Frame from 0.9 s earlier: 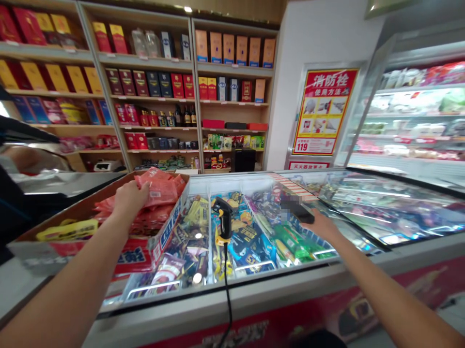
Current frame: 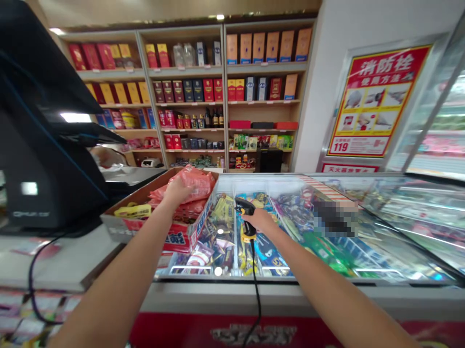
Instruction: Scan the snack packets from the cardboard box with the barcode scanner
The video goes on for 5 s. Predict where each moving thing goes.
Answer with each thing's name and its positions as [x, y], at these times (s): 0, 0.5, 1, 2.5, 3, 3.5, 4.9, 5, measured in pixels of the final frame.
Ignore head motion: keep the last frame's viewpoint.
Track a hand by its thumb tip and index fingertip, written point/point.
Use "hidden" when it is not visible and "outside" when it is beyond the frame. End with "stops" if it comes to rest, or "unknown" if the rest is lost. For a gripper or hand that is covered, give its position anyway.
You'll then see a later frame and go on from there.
black and yellow barcode scanner: [247, 215] [252, 210] [259, 204] [291, 191] [285, 192] [272, 201] [262, 209] [262, 209]
pink snack packet: [193, 184] [209, 190] [223, 196] [264, 195] [269, 196] stops

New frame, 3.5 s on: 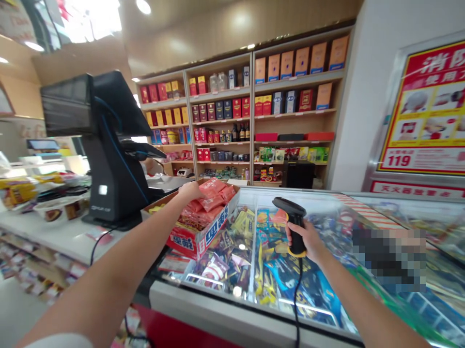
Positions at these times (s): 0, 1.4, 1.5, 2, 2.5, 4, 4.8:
black and yellow barcode scanner: [294, 221] [281, 230] [281, 229] [288, 227] [319, 214] [301, 219] [289, 225]
pink snack packet: hidden [244, 210] [245, 211] [247, 212] [268, 202] [272, 213] [272, 213]
right hand: [286, 223]/[290, 229] [277, 242]/[277, 235] [277, 242]/[278, 235] [281, 231]/[285, 231] [308, 213]/[313, 217] [290, 220]/[298, 224] [281, 232]/[286, 231]

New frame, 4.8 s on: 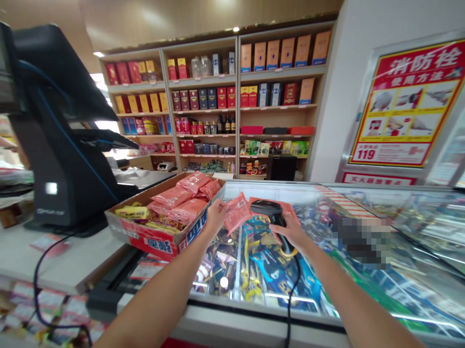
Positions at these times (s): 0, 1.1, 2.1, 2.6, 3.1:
pink snack packet: [237, 212] [238, 198] [235, 205] stops
pink snack packet: hidden hidden [194, 183] [197, 184] [214, 170]
left hand: [225, 207]/[226, 209] [225, 196]/[226, 197] [190, 180]/[182, 180] [191, 183]/[183, 179] [204, 162]/[202, 165]
right hand: [266, 226]/[271, 225] [271, 216]/[277, 217] [269, 218]/[275, 219] [267, 218]/[273, 220] unknown

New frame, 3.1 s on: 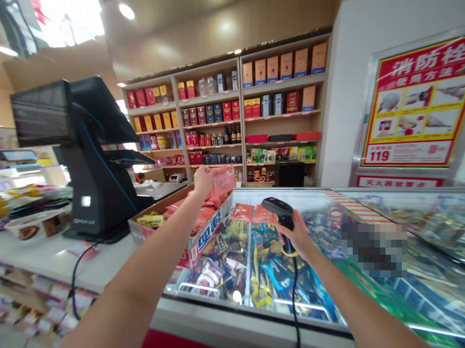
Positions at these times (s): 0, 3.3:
pink snack packet: [222, 180] [243, 209]
left hand: [212, 173]/[211, 175] [223, 180]/[220, 180]

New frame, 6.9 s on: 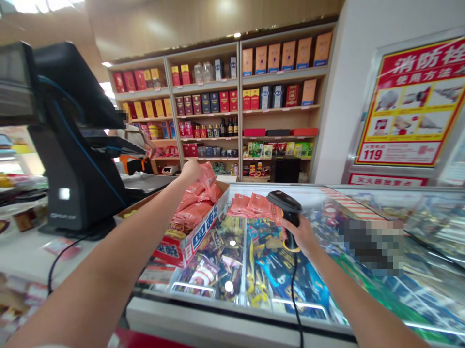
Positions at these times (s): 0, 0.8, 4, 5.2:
black and yellow barcode scanner: [289, 214] [272, 227] [292, 213] [276, 223]
pink snack packet: [210, 196] [239, 209] hidden hidden
right hand: [279, 219]/[285, 221] [269, 242]/[272, 236] [283, 218]/[286, 220] [271, 233]/[273, 234]

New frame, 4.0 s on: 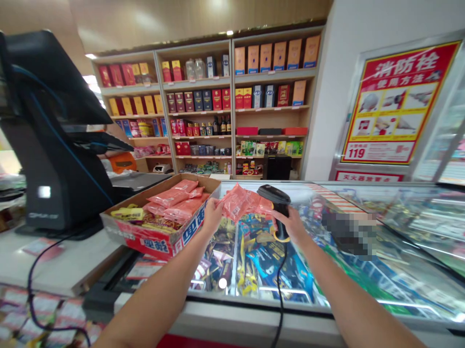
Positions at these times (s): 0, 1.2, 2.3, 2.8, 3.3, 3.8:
black and yellow barcode scanner: [279, 206] [264, 215] [298, 199] [288, 202] stops
pink snack packet: [235, 203] [231, 201] [269, 198] stops
pink snack packet: hidden hidden hidden [187, 205] [191, 200] [238, 195]
left hand: [223, 201]/[221, 203] [221, 201]/[218, 204] [256, 196]/[257, 190] [191, 192]/[183, 190] [185, 193]/[179, 194] [223, 190]/[224, 196]
right hand: [270, 211]/[274, 213] [259, 225]/[262, 226] [292, 196]/[292, 202] [280, 202]/[283, 208] stops

